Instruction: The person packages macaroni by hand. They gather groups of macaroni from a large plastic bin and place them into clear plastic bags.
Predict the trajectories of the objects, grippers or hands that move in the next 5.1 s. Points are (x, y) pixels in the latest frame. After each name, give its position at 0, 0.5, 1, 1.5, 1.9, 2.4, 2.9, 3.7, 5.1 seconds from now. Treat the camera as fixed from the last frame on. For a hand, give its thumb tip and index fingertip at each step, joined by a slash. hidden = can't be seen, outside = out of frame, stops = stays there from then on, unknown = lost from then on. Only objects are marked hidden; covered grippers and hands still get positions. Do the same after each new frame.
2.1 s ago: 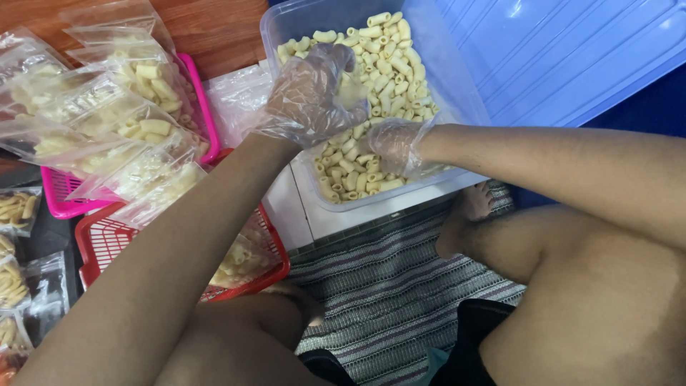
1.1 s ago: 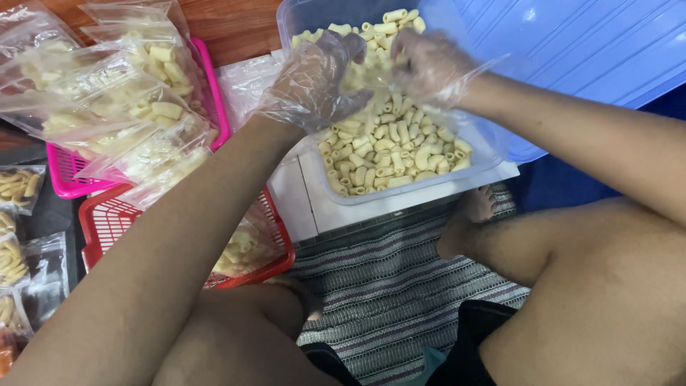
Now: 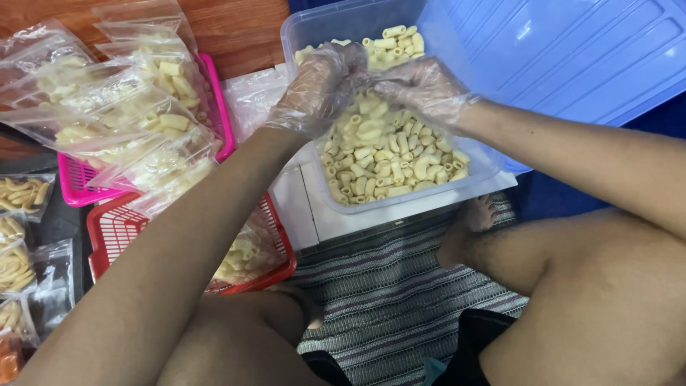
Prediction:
clear plastic zip bag: (368, 105) (372, 103) (377, 100) (384, 104) (371, 78) (373, 79) (369, 90) (366, 109) (361, 115)
small handful of macaroni: hidden hidden hidden hidden hidden hidden (404, 149) (399, 39) (400, 76)
left hand: (341, 83)/(352, 86) (355, 67)/(359, 68) (357, 59)/(363, 57) (361, 63)/(369, 61) (404, 100)/(336, 26) (392, 105)/(372, 11) (379, 110)/(363, 57) (348, 108)/(342, 89) (346, 106)/(347, 93)
right hand: (375, 93)/(368, 86) (369, 90)/(376, 72) (365, 89)/(369, 88) (363, 124)/(353, 105) (370, 119)/(377, 130) (416, 168)/(405, 158) (413, 164)/(398, 155) (406, 38)/(407, 23) (381, 72)/(373, 70)

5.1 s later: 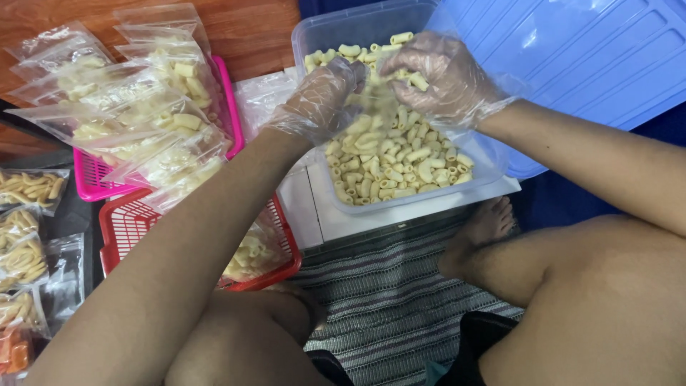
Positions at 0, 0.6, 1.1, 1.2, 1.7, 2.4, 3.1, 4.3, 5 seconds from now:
small handful of macaroni: hidden (417, 152) (395, 64) (384, 74) hidden hidden hidden hidden hidden
left hand: (356, 107)/(357, 95) (360, 73)/(344, 85) (367, 79)/(354, 86) (366, 78)/(353, 87) (354, 90)/(340, 88) (342, 101)/(354, 106) (372, 129)/(366, 113) (361, 87)/(354, 97) (356, 102)/(352, 80)
right hand: (391, 74)/(383, 72) (423, 167)/(412, 157) (394, 70)/(391, 54) (391, 75)/(382, 62) (376, 100)/(378, 52) (376, 121)/(365, 96) (367, 152)/(364, 128) (363, 132)/(360, 114) (357, 131)/(360, 119)

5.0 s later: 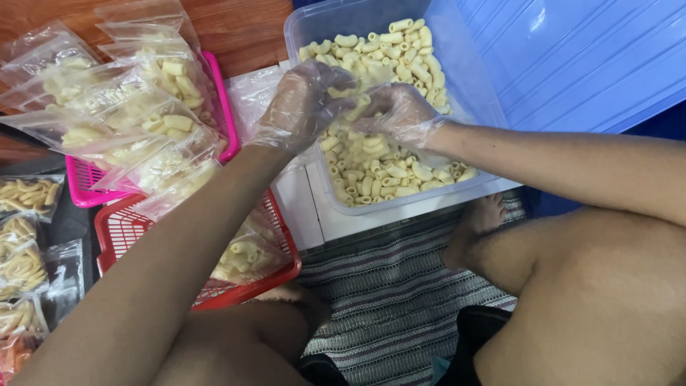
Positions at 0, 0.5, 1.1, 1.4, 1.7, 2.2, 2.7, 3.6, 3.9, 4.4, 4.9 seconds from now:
clear plastic zip bag: (361, 113) (366, 126) (369, 128) (366, 127) (363, 128) (365, 128) (370, 126) (374, 125) (372, 127) (372, 124) (373, 118)
small handful of macaroni: hidden hidden hidden hidden hidden hidden (404, 129) (393, 82) (396, 96) hidden hidden
left hand: (351, 100)/(346, 77) (367, 93)/(362, 95) (346, 133)/(356, 133) (347, 132)/(343, 123) (334, 118)/(336, 126) (346, 130)/(343, 130) (355, 142)/(347, 127) (353, 120)/(344, 126) (366, 130)/(363, 130) (356, 121)/(363, 124) (362, 139)/(371, 89)
right hand: (353, 130)/(356, 118) (343, 140)/(344, 106) (363, 142)/(345, 101) (348, 149)/(346, 120) (366, 143)/(354, 127) (409, 164)/(408, 151) (413, 145)/(410, 135) (373, 94)/(370, 88) (389, 114)/(369, 99) (421, 128)/(401, 114) (425, 153)/(427, 144)

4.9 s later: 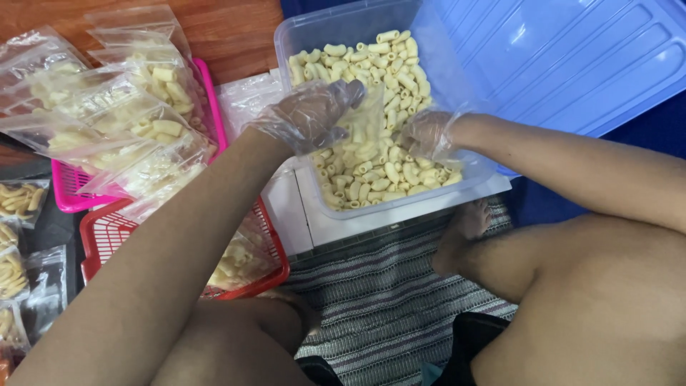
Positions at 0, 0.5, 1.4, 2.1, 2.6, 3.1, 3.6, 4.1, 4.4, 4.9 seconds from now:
small handful of macaroni: (405, 142) (398, 63) hidden hidden hidden hidden hidden hidden hidden hidden
small handful of macaroni: hidden hidden hidden hidden (409, 144) (397, 52) (369, 82) hidden hidden hidden
left hand: (351, 144)/(360, 97) (348, 128)/(366, 105) (353, 121)/(359, 120) (342, 133)/(339, 144) (350, 139)/(347, 122) (334, 132)/(348, 123) (357, 87)/(338, 115) (353, 78)/(349, 114) (358, 85)/(335, 125) (336, 135)/(351, 130)
right hand: (413, 159)/(415, 151) (391, 63)/(388, 56) (368, 109)/(369, 109) (385, 72)/(375, 73) (410, 156)/(406, 148) (392, 59)/(386, 56) (360, 93)/(353, 82) (361, 103)/(357, 92) (366, 88)/(353, 86) (367, 99)/(364, 99)

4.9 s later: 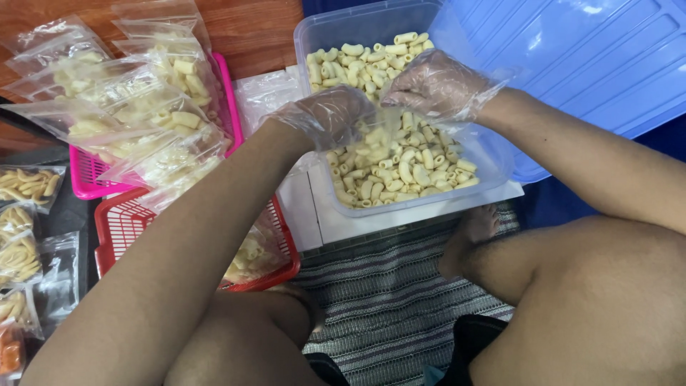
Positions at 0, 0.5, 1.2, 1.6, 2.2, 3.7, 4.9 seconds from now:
small handful of macaroni: hidden hidden hidden (409, 52) (378, 79) hidden hidden
left hand: (354, 135)/(369, 131) (381, 102)/(388, 116) (359, 125)/(375, 123) (353, 131)/(380, 119) (360, 112)/(346, 110) (376, 115)/(376, 121) (362, 116)/(368, 117)
right hand: (386, 101)/(383, 101) (394, 99)/(389, 98) (400, 57)/(416, 80) (410, 43)/(407, 67) (380, 86)/(373, 67) (385, 113)/(373, 109) (404, 109)/(397, 113)

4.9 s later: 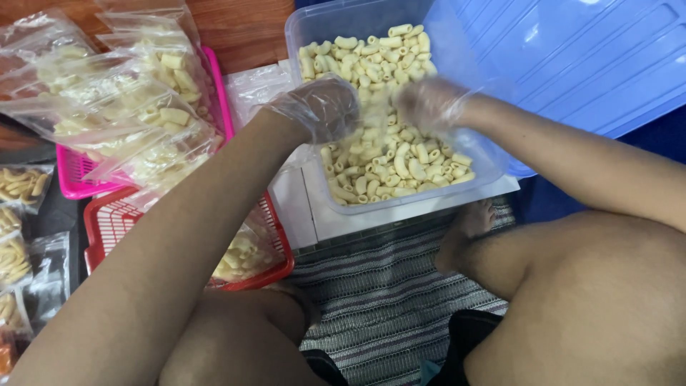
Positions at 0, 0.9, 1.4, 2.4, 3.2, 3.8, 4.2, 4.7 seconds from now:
clear plastic zip bag: (368, 124) (364, 125) (372, 126) (367, 122) (368, 124) (362, 109) (374, 98) (380, 113)
left hand: (356, 110)/(362, 111) (365, 66)/(372, 102) (379, 77)/(380, 102) (339, 109)/(343, 116) (372, 115)/(365, 109) (380, 110)/(377, 75) (374, 95)/(369, 73) (394, 127)/(366, 84)
right hand: (399, 103)/(392, 107) (370, 96)/(375, 77) (369, 89)/(385, 86) (374, 115)/(378, 104) (378, 121)/(378, 109) (387, 87)/(383, 84) (382, 85)/(403, 16) (373, 155)/(390, 154)

